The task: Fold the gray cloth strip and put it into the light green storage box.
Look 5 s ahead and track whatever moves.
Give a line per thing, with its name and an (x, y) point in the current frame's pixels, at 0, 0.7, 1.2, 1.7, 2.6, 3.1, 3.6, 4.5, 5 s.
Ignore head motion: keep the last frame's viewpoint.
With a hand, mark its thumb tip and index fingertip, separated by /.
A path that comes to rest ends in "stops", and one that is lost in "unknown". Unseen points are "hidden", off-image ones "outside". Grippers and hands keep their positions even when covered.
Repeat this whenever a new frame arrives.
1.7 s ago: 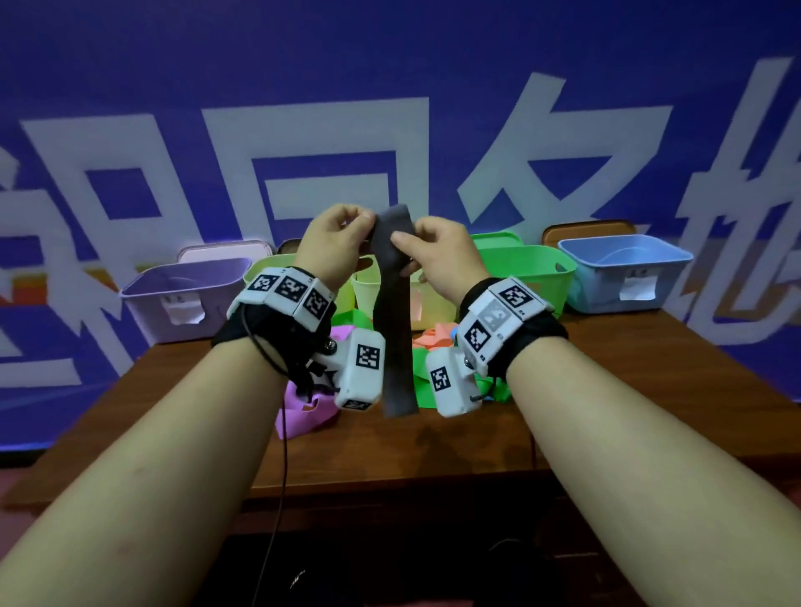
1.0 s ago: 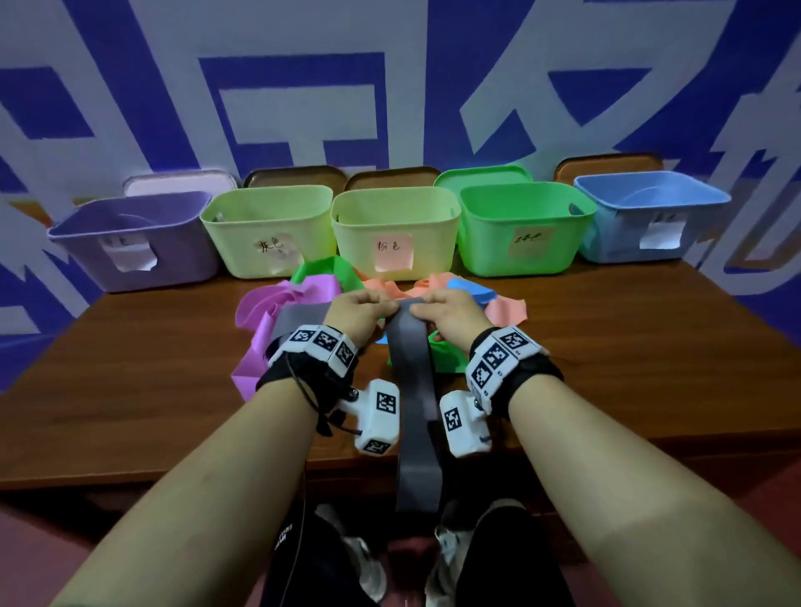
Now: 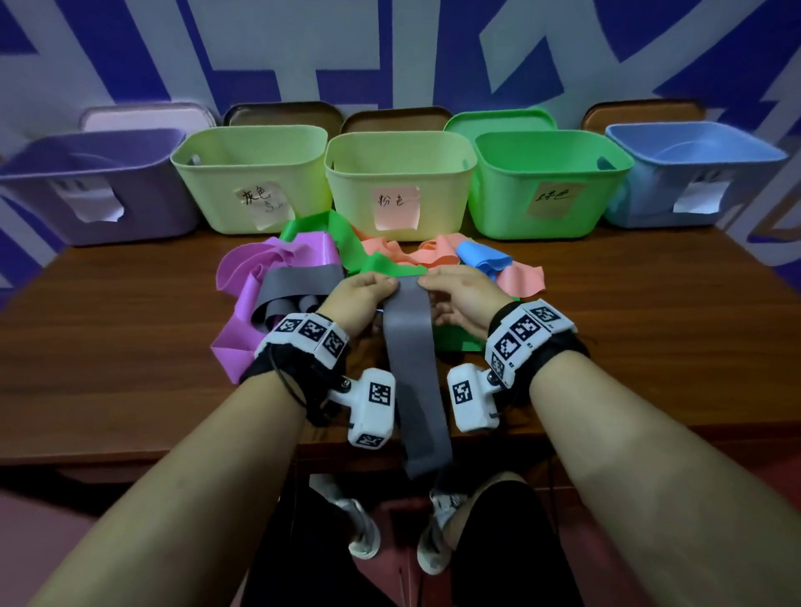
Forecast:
gray cloth strip: (414, 373) (411, 390) (408, 392) (407, 394) (411, 396) (414, 394) (411, 386) (418, 327) (410, 300)
left hand: (393, 280)/(392, 291) (394, 310)/(394, 319) (400, 310)/(405, 310) (401, 317)/(403, 311) (406, 320)/(408, 313) (407, 322)/(409, 314) (401, 312)/(403, 308) (413, 248)/(412, 233) (401, 240)/(406, 219)
right hand: (419, 279)/(421, 286) (422, 305)/(419, 310) (414, 301)/(409, 309) (413, 313)/(410, 311) (412, 309)/(407, 310) (415, 315)/(414, 310) (413, 304)/(410, 310) (419, 234)/(419, 227) (425, 238)/(419, 222)

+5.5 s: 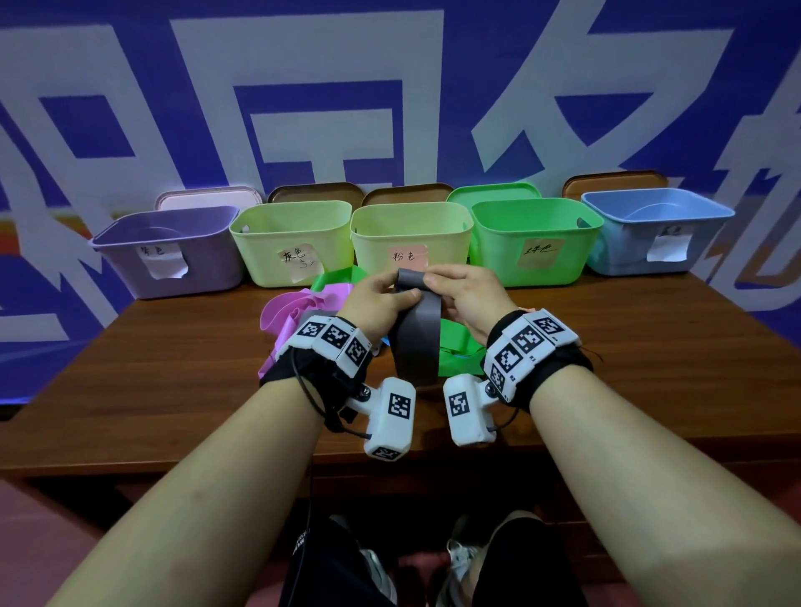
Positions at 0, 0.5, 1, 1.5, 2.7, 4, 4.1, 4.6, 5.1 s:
gray cloth strip: (417, 328) (410, 322) (413, 329) (417, 329) (406, 309) stops
left hand: (421, 297)/(427, 279) (402, 286)/(404, 281) (401, 274)/(397, 266) (403, 270)/(397, 262) (407, 232)/(405, 259) (402, 240)/(402, 228) (401, 243)/(402, 229) (402, 241)/(407, 228) (413, 259)/(416, 241)
right hand: (421, 280)/(416, 273) (422, 274)/(416, 263) (408, 264)/(401, 276) (424, 256)/(416, 283) (415, 233)/(411, 237) (417, 231)/(412, 227) (416, 235)/(411, 229) (419, 242)/(415, 228) (414, 245)/(414, 235)

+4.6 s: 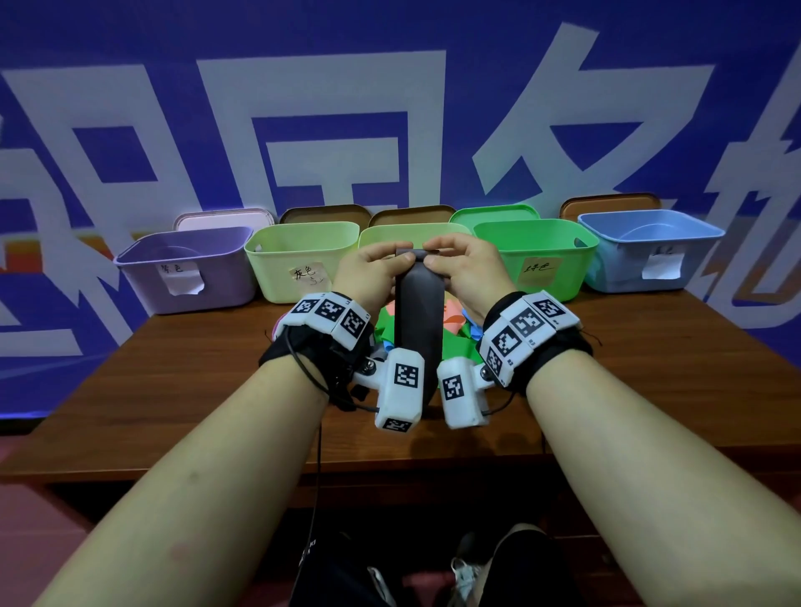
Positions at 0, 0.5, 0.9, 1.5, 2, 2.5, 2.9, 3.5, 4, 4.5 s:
gray cloth strip: (419, 325) (417, 324) (411, 324) (408, 320) (405, 319) (401, 318) (412, 324) (407, 293) (417, 280) (403, 273)
left hand: (409, 260)/(414, 248) (419, 276)/(422, 260) (408, 264)/(413, 257) (408, 266)/(407, 254) (405, 267)/(403, 262) (409, 248)/(409, 267) (400, 235)/(403, 263) (400, 184)/(402, 193) (395, 136)/(401, 146) (402, 154)/(404, 149)
right hand: (424, 261)/(421, 248) (419, 263)/(420, 254) (421, 272)/(417, 254) (417, 259)/(413, 248) (414, 250)/(409, 242) (408, 255)/(401, 254) (401, 251)/(399, 255) (413, 200)/(414, 203) (414, 142)/(413, 137) (424, 147)/(415, 156)

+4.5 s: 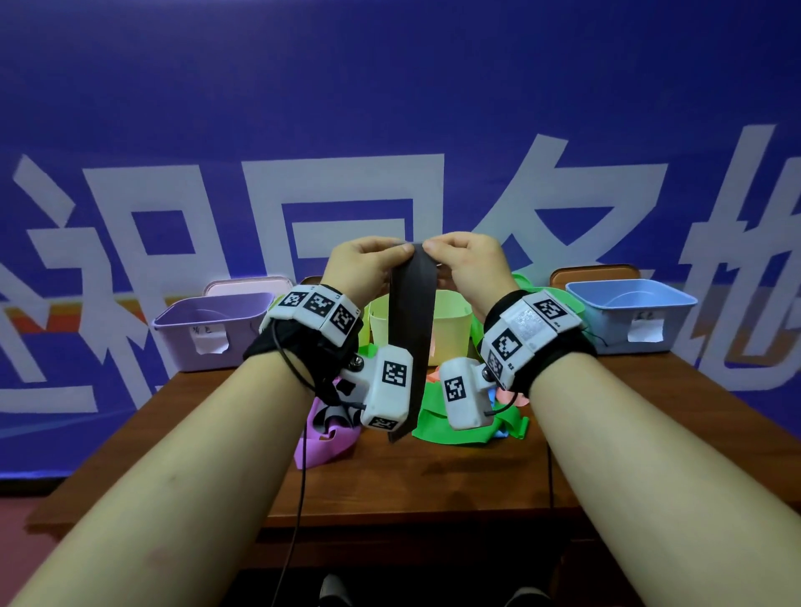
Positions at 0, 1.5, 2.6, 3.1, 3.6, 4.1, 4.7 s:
gray cloth strip: (411, 338) (406, 357) (405, 342) (400, 341) (397, 338) (405, 332) (404, 328)
left hand: (410, 248)/(411, 245) (405, 277)/(404, 266) (402, 291)/(403, 279) (400, 291)/(400, 284) (403, 289)/(405, 299) (406, 273)/(408, 298) (408, 274)/(401, 300)
right hand: (426, 243)/(420, 250) (413, 281)/(407, 273) (411, 285)/(404, 279) (409, 284)/(402, 285) (409, 304)/(402, 286) (412, 299)/(407, 282) (411, 296)/(405, 284)

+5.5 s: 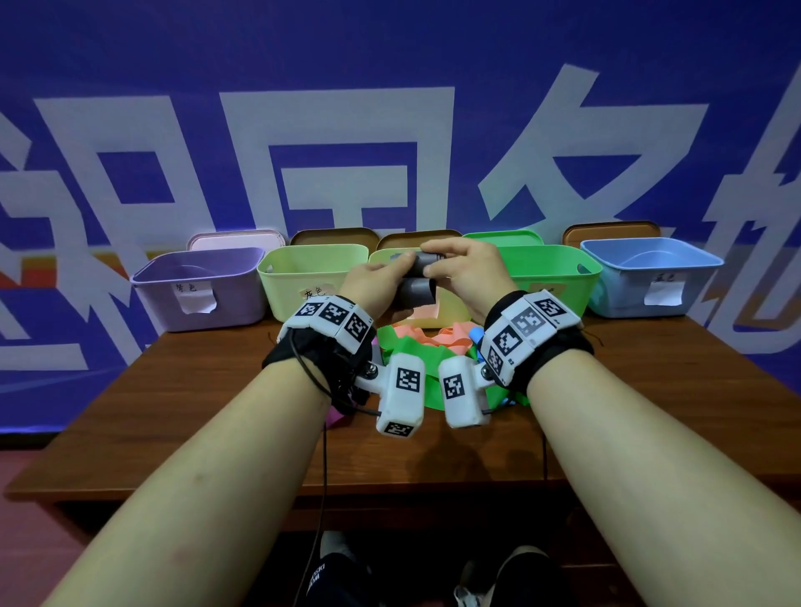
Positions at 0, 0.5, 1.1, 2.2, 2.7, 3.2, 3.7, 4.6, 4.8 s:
gray cloth strip: (416, 279) (410, 275) (404, 262) (411, 267) (383, 304) (380, 279) (395, 198) (387, 126) (358, 136)
left hand: (413, 251)/(413, 269) (414, 259)/(408, 256) (405, 261)/(401, 249) (400, 268)/(398, 259) (382, 310)/(382, 305) (378, 293)/(379, 292) (394, 223)/(393, 213) (383, 150)/(383, 148) (356, 159)/(356, 156)
right hand: (422, 275)/(415, 251) (420, 262)/(416, 250) (415, 255)/(412, 240) (423, 272)/(418, 245) (398, 308)/(395, 283) (388, 290)/(387, 273) (401, 219)/(402, 213) (390, 150)/(390, 148) (363, 156)/(362, 156)

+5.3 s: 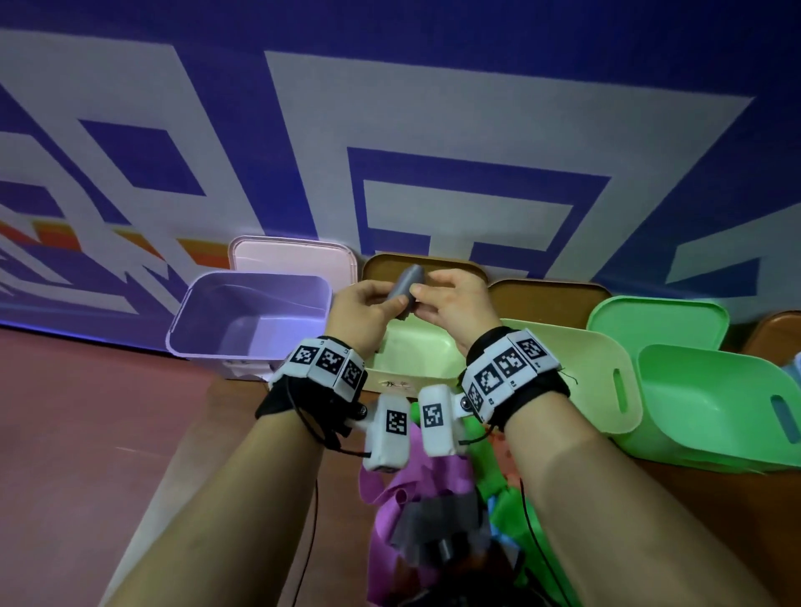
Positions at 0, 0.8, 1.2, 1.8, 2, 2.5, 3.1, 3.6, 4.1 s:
gray cloth strip: (404, 288) (383, 308) (383, 327) (385, 333) stops
left hand: (405, 297)/(406, 290) (376, 305)/(373, 306) (348, 287)/(351, 292) (345, 284)/(349, 286) (346, 283)/(349, 284) (347, 285)/(350, 286) (367, 283)/(368, 285) (535, 311)/(539, 314) (618, 377)/(626, 382)
right hand: (411, 288)/(421, 277) (390, 310)/(378, 305) (379, 316)/(376, 319) (383, 321)/(384, 326) (384, 322)/(386, 326) (381, 326)/(385, 332) (399, 285)/(398, 291) (563, 324)/(555, 319) (655, 402)/(645, 397)

